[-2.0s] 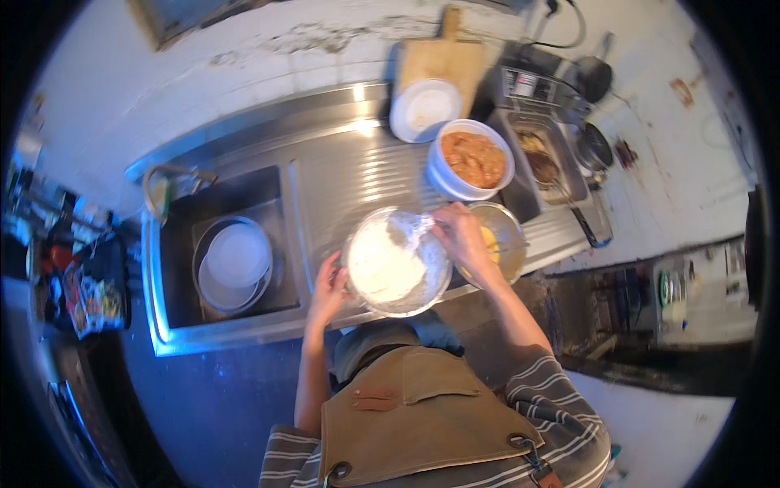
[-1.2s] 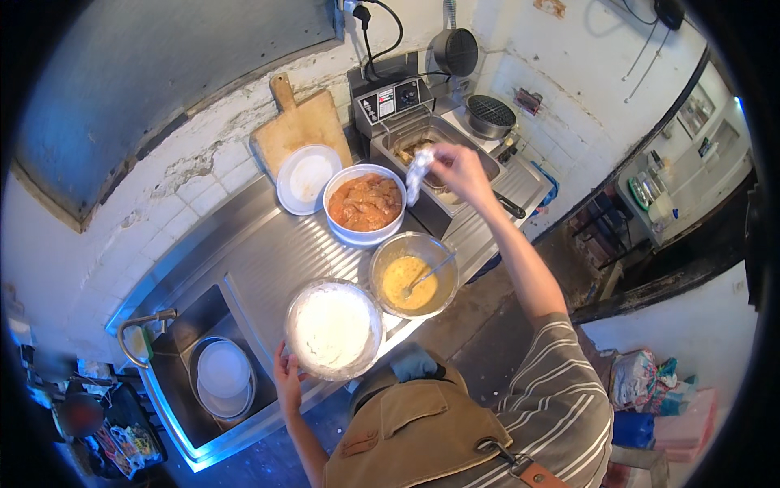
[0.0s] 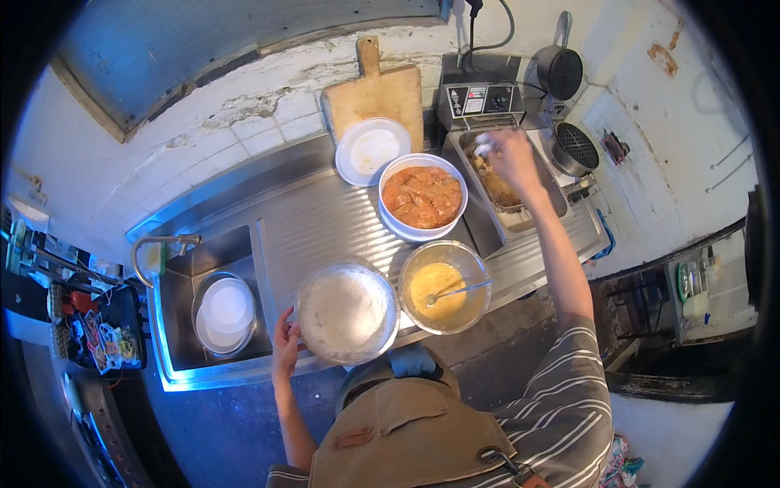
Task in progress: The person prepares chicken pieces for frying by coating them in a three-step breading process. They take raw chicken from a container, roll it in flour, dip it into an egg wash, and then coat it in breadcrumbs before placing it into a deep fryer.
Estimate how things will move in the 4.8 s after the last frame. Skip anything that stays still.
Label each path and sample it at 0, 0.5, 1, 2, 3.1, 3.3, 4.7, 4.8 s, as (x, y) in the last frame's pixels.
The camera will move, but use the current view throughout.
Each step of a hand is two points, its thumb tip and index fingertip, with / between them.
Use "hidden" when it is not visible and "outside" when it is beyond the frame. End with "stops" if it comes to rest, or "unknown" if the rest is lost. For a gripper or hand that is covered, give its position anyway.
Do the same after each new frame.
chicken strip: hidden hidden hidden (446, 187) (434, 166) (432, 158) (359, 333) (360, 336)
right hand: (489, 151)/(485, 141) (440, 202)/(435, 183) (442, 204)/(437, 187) (465, 194)/(453, 182) (444, 157)/(440, 149) (443, 154)/(439, 147) (355, 337)/(343, 327) (352, 331)/(339, 321)

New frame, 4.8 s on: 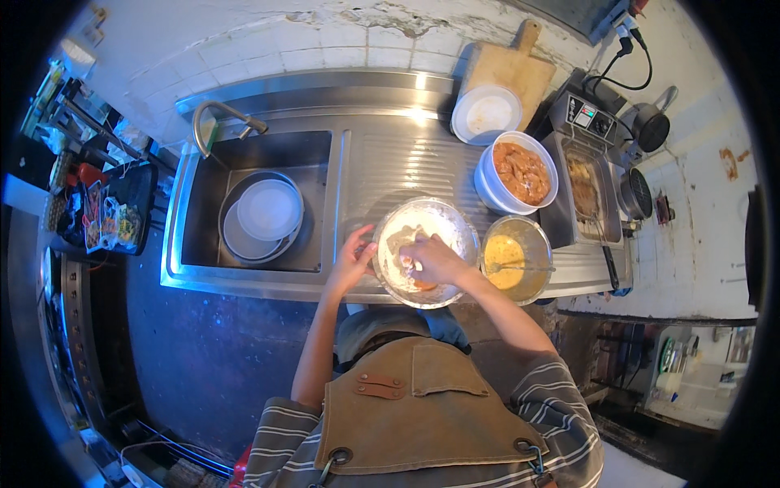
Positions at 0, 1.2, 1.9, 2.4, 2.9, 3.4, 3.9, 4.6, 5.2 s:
chicken strip: (422, 281) (408, 271) (410, 269) (418, 253) (434, 251) (506, 239) (507, 247) (501, 257) (508, 253)
right hand: (416, 273)/(406, 259) (407, 275)/(398, 254) (428, 280)/(418, 259) (421, 259)/(421, 239) (439, 261)/(438, 247) (522, 242)/(530, 230) (523, 247)/(529, 237) (488, 263)/(489, 252) (518, 257)/(519, 242)

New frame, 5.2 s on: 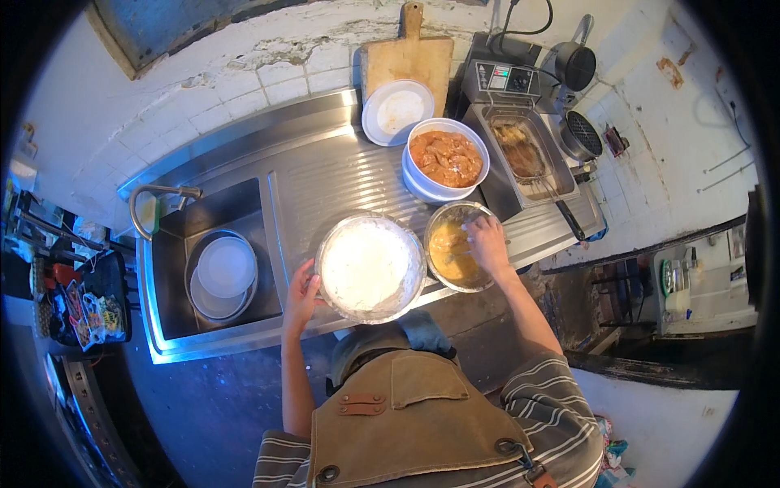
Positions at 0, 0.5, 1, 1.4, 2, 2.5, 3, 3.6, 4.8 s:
chicken strip: (459, 240) (450, 244) (458, 234) (457, 240) (444, 243) (453, 242) (458, 222) (459, 230) (466, 225)
right hand: (472, 241)/(467, 226) (446, 251)/(446, 240) (463, 234)/(463, 221) (464, 245)/(456, 234) (449, 249)/(445, 237) (444, 246)/(447, 233) (458, 228)/(465, 213) (460, 239)/(460, 219) (478, 227)/(482, 212)

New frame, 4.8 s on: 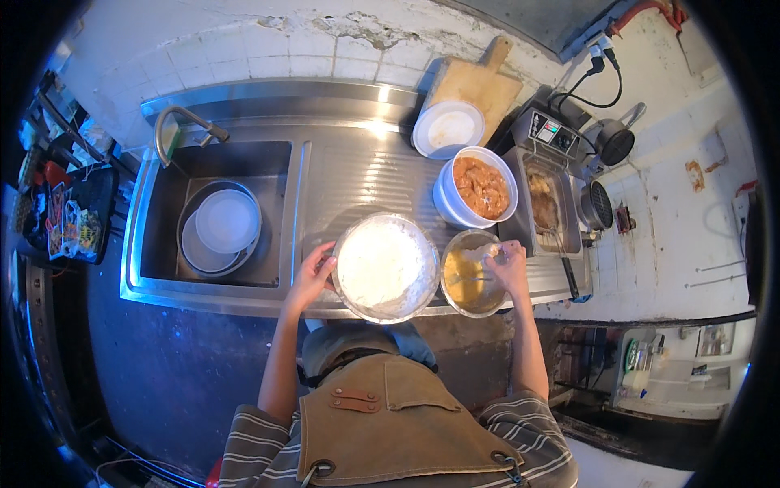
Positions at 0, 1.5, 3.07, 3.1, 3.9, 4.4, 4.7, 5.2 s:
chicken strip: (479, 254) (498, 250) (354, 268) (352, 270) (360, 276) (369, 281) (371, 271) (375, 273)
right hand: (489, 258)/(497, 247) (506, 255)/(513, 243) (354, 269)/(362, 246) (351, 274)/(357, 251) (364, 294)/(361, 261) (380, 289)/(379, 270) (392, 271)/(397, 246) (379, 291)/(365, 277)

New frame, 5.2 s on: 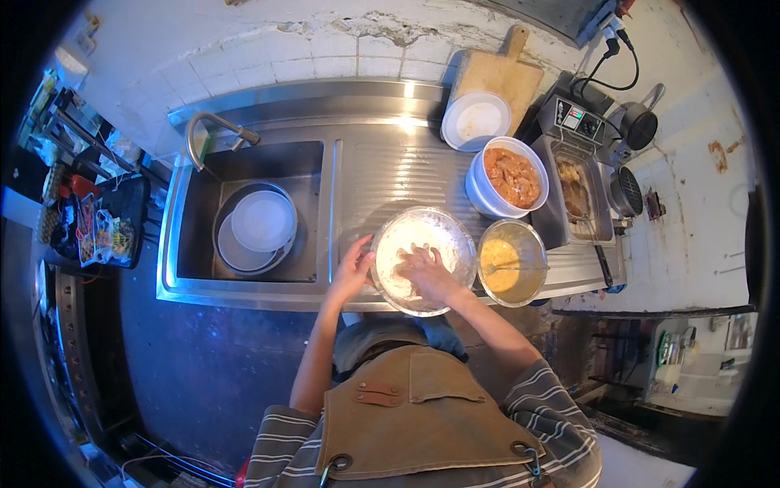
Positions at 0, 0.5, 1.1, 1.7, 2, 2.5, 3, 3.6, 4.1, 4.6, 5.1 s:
chicken strip: (412, 266) (427, 260) (411, 276) (408, 255) (406, 271) (454, 241) (483, 240) (600, 191) (568, 192) (565, 197) hidden
left hand: (375, 255)/(372, 235) (375, 255)/(373, 238) (374, 255)/(373, 239) (373, 256)/(373, 240) (375, 256)/(374, 239) (370, 256)/(370, 240) (364, 253)/(361, 240) (359, 253)/(355, 237) (355, 254)/(349, 239) stops
right hand: (416, 284)/(402, 270) (427, 276)/(431, 261) (433, 284)/(435, 264) (420, 264)/(413, 249) (431, 283)/(420, 269) (465, 254)/(469, 239) (487, 251)/(493, 238) (603, 190)/(607, 185) (573, 192)/(575, 184) (573, 195)/(577, 194) (560, 171)/(558, 160)

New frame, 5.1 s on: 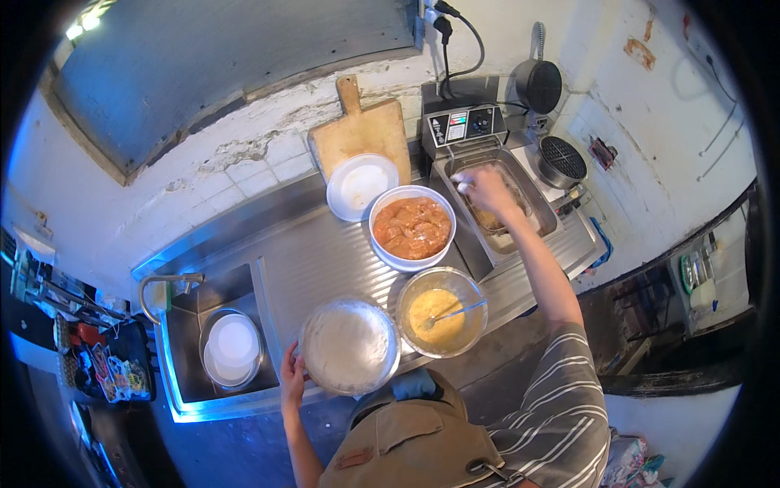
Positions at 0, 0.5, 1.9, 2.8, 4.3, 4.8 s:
chicken strip: hidden hidden hidden (417, 242) (347, 362) (348, 363)
right hand: (467, 190)/(461, 179) (422, 236)/(403, 227) (442, 230)/(431, 216) (419, 251)/(408, 237) (377, 357)/(365, 362) (362, 361)/(350, 352)

